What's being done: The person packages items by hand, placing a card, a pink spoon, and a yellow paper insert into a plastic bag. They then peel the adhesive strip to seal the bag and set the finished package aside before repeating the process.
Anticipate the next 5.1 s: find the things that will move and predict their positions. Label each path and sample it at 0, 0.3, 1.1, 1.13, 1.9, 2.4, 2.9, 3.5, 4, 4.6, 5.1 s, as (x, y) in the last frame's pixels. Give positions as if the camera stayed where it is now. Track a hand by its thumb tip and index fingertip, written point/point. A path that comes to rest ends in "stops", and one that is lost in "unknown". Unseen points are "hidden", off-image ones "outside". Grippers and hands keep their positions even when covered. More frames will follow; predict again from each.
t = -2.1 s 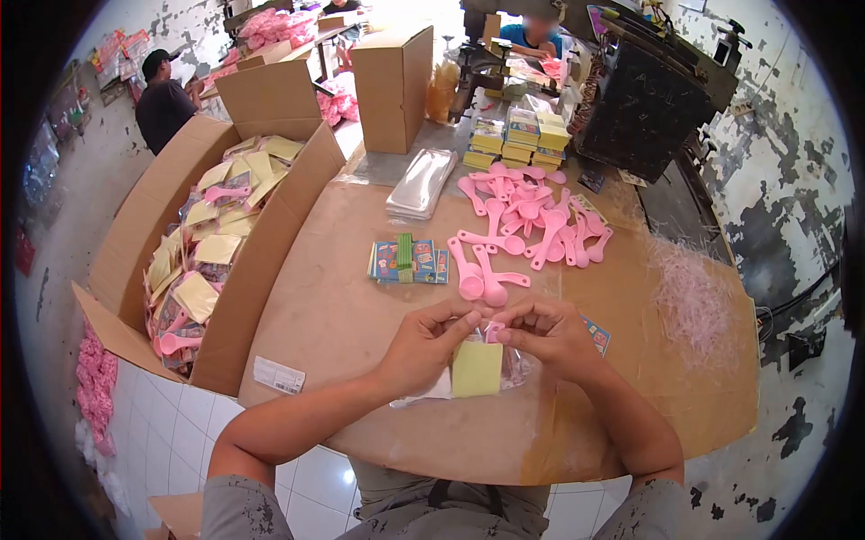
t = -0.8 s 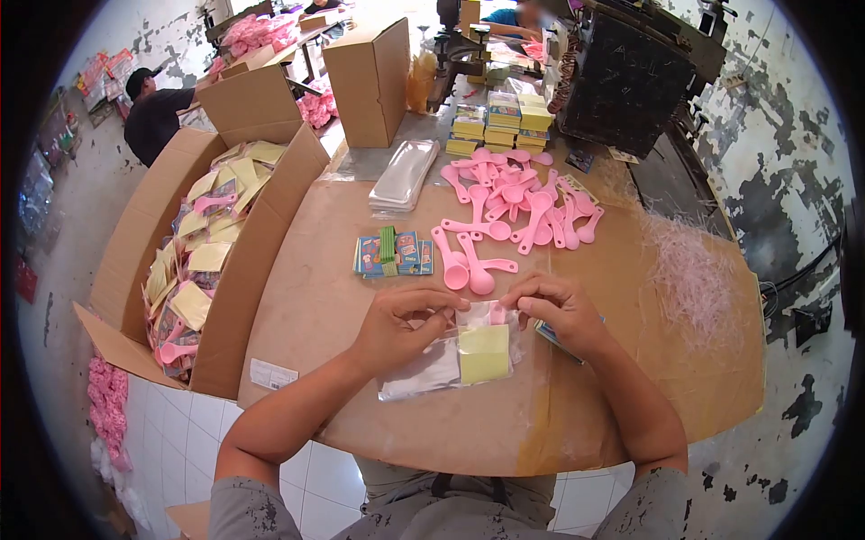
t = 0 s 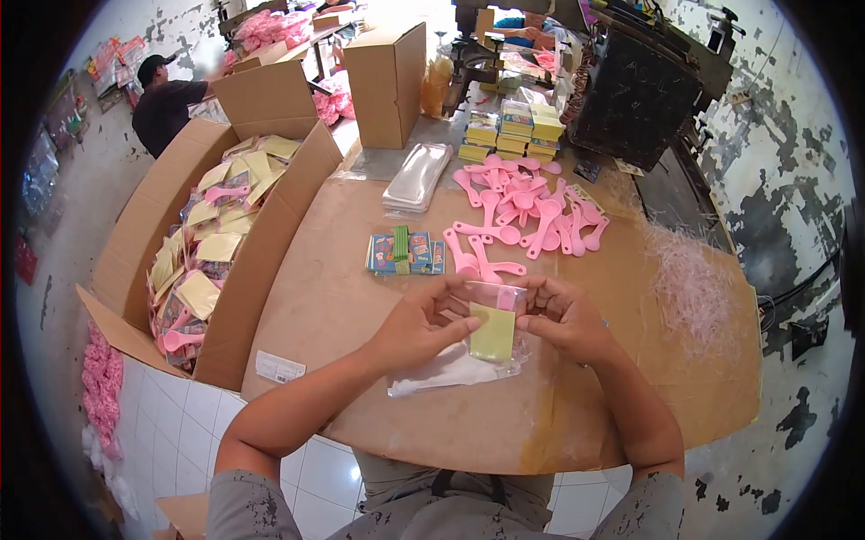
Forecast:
clear packet with yellow card and pink spoon: (493, 325) (404, 212) hidden hidden hidden hidden hidden hidden hidden hidden hidden
clear plastic bag: hidden (453, 357) (470, 349) (469, 349) (462, 349) (463, 355) (474, 355) (464, 353) (467, 358) (453, 373) (490, 367)
blue picture card with yellow back: (571, 329) (571, 329) (579, 319) (578, 318) (518, 348) (531, 307) (491, 346) (455, 348) (467, 352) (448, 375) (451, 379)
pink plastic spoon: (500, 267) (500, 267) (500, 267) (500, 267) (500, 267) (500, 267) (500, 267) (525, 258) (519, 314) (458, 374) (466, 387)
left hand: (474, 318)/(477, 293) (390, 235)/(394, 219) (472, 337)/(474, 322) (471, 336)/(473, 322) (463, 311)/(462, 300) (476, 320)/(472, 284) (488, 351)/(496, 310) (479, 329)/(488, 302) (482, 332)/(493, 312) (485, 338)/(501, 324) (501, 396)/(521, 337)
right hand: (519, 324)/(507, 286) (550, 295)/(544, 267) (588, 324)/(585, 300) (589, 322)/(586, 301) (521, 364)/(510, 346) (546, 324)/(543, 287) (521, 341)/(517, 321) (548, 257)/(538, 238) (552, 277)/(548, 263) (516, 324)/(508, 309) (535, 332)/(534, 319)

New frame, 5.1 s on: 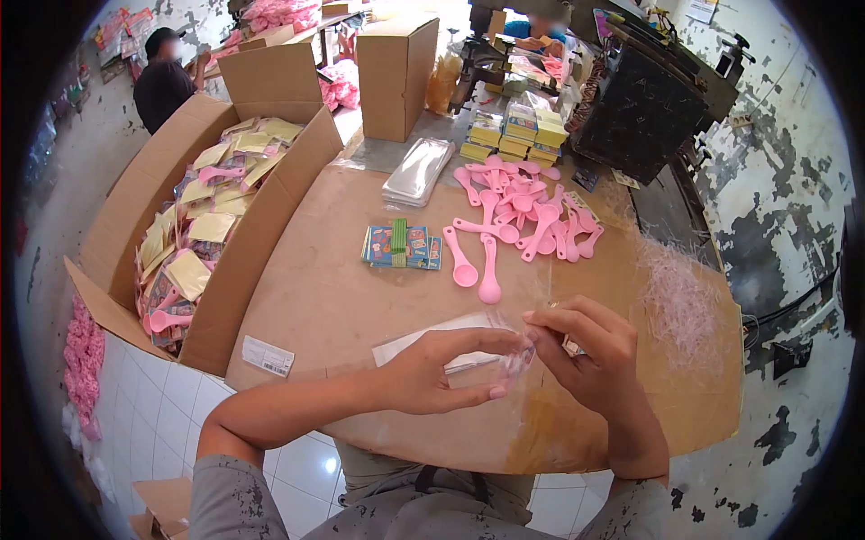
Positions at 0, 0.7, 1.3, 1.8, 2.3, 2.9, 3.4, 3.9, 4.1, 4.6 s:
clear plastic bag: (489, 364) (479, 368) (479, 379) (477, 362) (481, 357) (479, 347) (478, 342) (485, 347) stops
blue picture card with yellow back: (466, 376) (478, 379) (475, 395) (475, 374) (479, 363) (478, 353) (477, 346) (485, 349) stops
pink plastic spoon: (457, 383) (469, 404) (457, 421) (470, 407) (476, 395) (476, 387) (477, 380) (483, 381) stops
left hand: (496, 394)/(520, 337) (481, 344)/(501, 317) (486, 366)/(503, 328) (479, 335)/(501, 304) (482, 321)/(495, 310) (480, 319)/(491, 308) (473, 306)/(490, 308) (477, 317)/(489, 308) (476, 322)/(486, 313) (466, 322)/(478, 314)
right hand: (534, 332)/(535, 319) (508, 335)/(509, 317) (515, 326)/(517, 308) (710, 308)/(712, 290) (706, 301)/(704, 281) (725, 298)/(721, 286) (678, 297)/(684, 274) (509, 330)/(503, 315) (517, 325)/(510, 312) (528, 328)/(520, 321)

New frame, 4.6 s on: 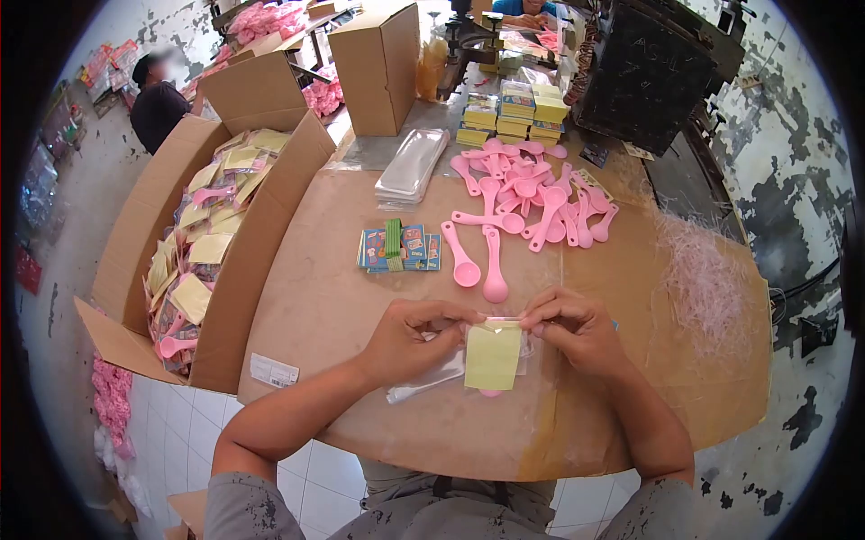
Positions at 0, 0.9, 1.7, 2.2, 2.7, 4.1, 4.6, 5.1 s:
clear plastic bag: (495, 354) (489, 349) (487, 326) (485, 328) (484, 333) (481, 330) (483, 333) (493, 357)
blue picture card with yellow back: (492, 356) (488, 347) (486, 319) (485, 326) (484, 330) (480, 326) (483, 330) (493, 361)
left hand: (464, 329)/(478, 319) (463, 312)/(479, 302) (486, 357)/(490, 315) (486, 362)/(490, 317) (484, 365)/(491, 323) (483, 365)/(485, 317) (484, 370)/(489, 320) (486, 382)/(503, 342)
right hand: (534, 331)/(524, 324) (523, 350)/(509, 338) (519, 348)/(513, 334) (514, 349)/(509, 341) (513, 353)/(507, 345) (504, 356)/(504, 345) (516, 343)/(514, 323) (517, 345)/(517, 330)

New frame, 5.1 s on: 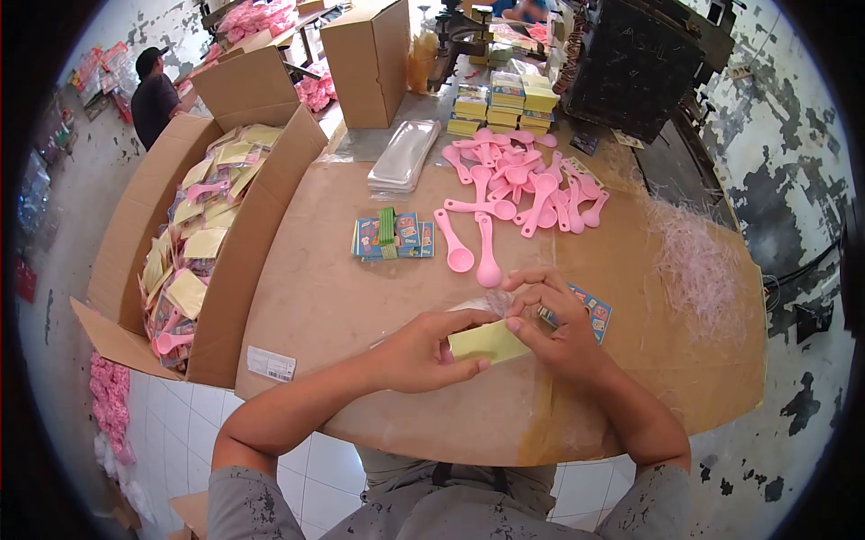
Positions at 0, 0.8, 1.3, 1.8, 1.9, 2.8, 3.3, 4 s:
clear plastic bag: (489, 339) (500, 357) (498, 357) (492, 311) (493, 310) (238, 133) hidden hidden
blue picture card with yellow back: (489, 343) (503, 361) (501, 360) (491, 307) (493, 306) (230, 129) hidden hidden
blue picture card with yellow back: (584, 312) (584, 312) (584, 312) (584, 312) (584, 312) (584, 312) (580, 321) (526, 351)
left hand: (483, 364)/(498, 325) (491, 365)/(495, 342) (487, 362)/(493, 342) (481, 329)/(481, 304) (480, 326)/(481, 302) (258, 198)/(295, 170) (473, 333)/(474, 308) (460, 316)/(459, 301)
right hand: (512, 326)/(512, 312) (509, 346)/(509, 335) (502, 342)/(502, 323) (504, 323)/(510, 281) (503, 326)/(507, 283) (539, 300)/(534, 278) (595, 319)/(599, 295) (552, 350)/(551, 339)

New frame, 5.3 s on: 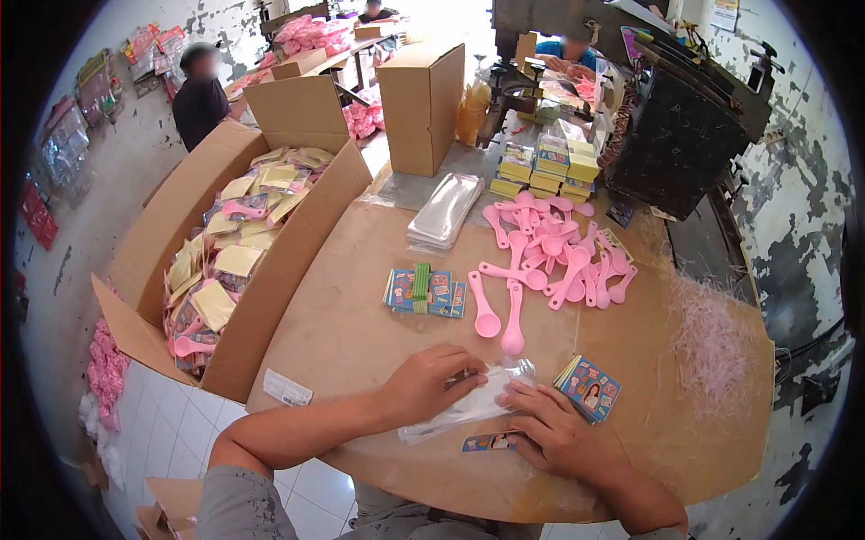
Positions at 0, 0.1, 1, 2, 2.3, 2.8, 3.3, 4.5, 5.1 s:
clear plastic bag: (469, 402) (468, 405) (439, 426) (456, 396) (454, 398) (458, 407) (448, 418) (449, 433) (444, 450)
blue picture card with yellow back: (492, 441) (491, 441) (494, 400) (435, 398) (437, 401) (446, 412) (437, 426) (424, 460) (422, 473)
pink plastic spoon: (514, 320) (514, 320) (514, 320) (514, 320) (531, 324) (532, 328) (514, 344) hidden hidden
left hand: (480, 382)/(482, 365) (478, 378)/(476, 367) (478, 382)/(482, 344) (472, 366)/(478, 333) (474, 368)/(482, 338) (479, 377)/(491, 354) (478, 370)/(488, 352) (480, 401)/(503, 371) (480, 414)/(495, 365)
right hand: (514, 440)/(513, 425) (513, 440)/(514, 425) (558, 369)/(552, 347) (506, 323)/(512, 312) (517, 300)/(529, 287) (548, 308)/(561, 272) (527, 332)/(544, 296) (511, 381)/(511, 351) (508, 379)/(506, 362)

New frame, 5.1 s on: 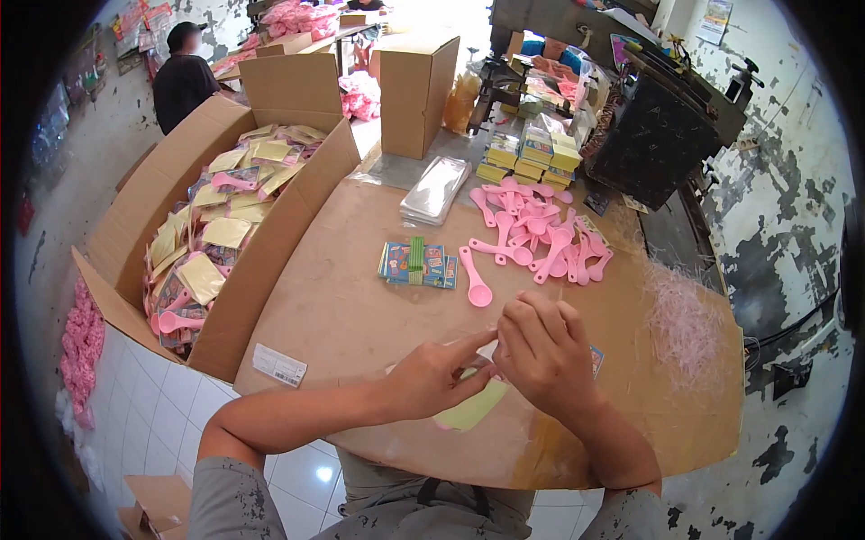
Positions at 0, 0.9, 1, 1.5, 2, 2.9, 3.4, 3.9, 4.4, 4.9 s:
clear plastic bag: (474, 393) (471, 372) (474, 369) (486, 369) (501, 375) (503, 371) (501, 364) (429, 231) hidden hidden
blue picture card with yellow back: (472, 405) (470, 375) (472, 373) (486, 372) (500, 378) (501, 371) (501, 362) (434, 227) hidden hidden
pink plastic spoon: hidden (454, 407) (458, 405) (471, 402) (491, 410) (491, 406) (491, 398) hidden hidden hidden
blue picture card with yellow back: (579, 358) (579, 358) (579, 358) (579, 358) (579, 358) (579, 358) (579, 358) (579, 358) (577, 355) (560, 353)
left hand: (484, 374)/(497, 326) (483, 334)/(495, 326) (482, 330)/(495, 324) (486, 336)/(499, 334) (489, 346)/(497, 340) (472, 346)/(485, 337) (480, 336)/(484, 325) (433, 268)/(432, 257) (474, 351)/(478, 327) (474, 346)/(473, 335)
right hand: (513, 336)/(512, 319) (706, 317)/(709, 301) (704, 320)/(711, 305) (534, 354)/(530, 336) (521, 354)/(515, 344) (532, 352)/(525, 344) (522, 356)/(522, 332) (563, 335)/(560, 316) (598, 348)/(598, 338) (574, 355)/(571, 345)

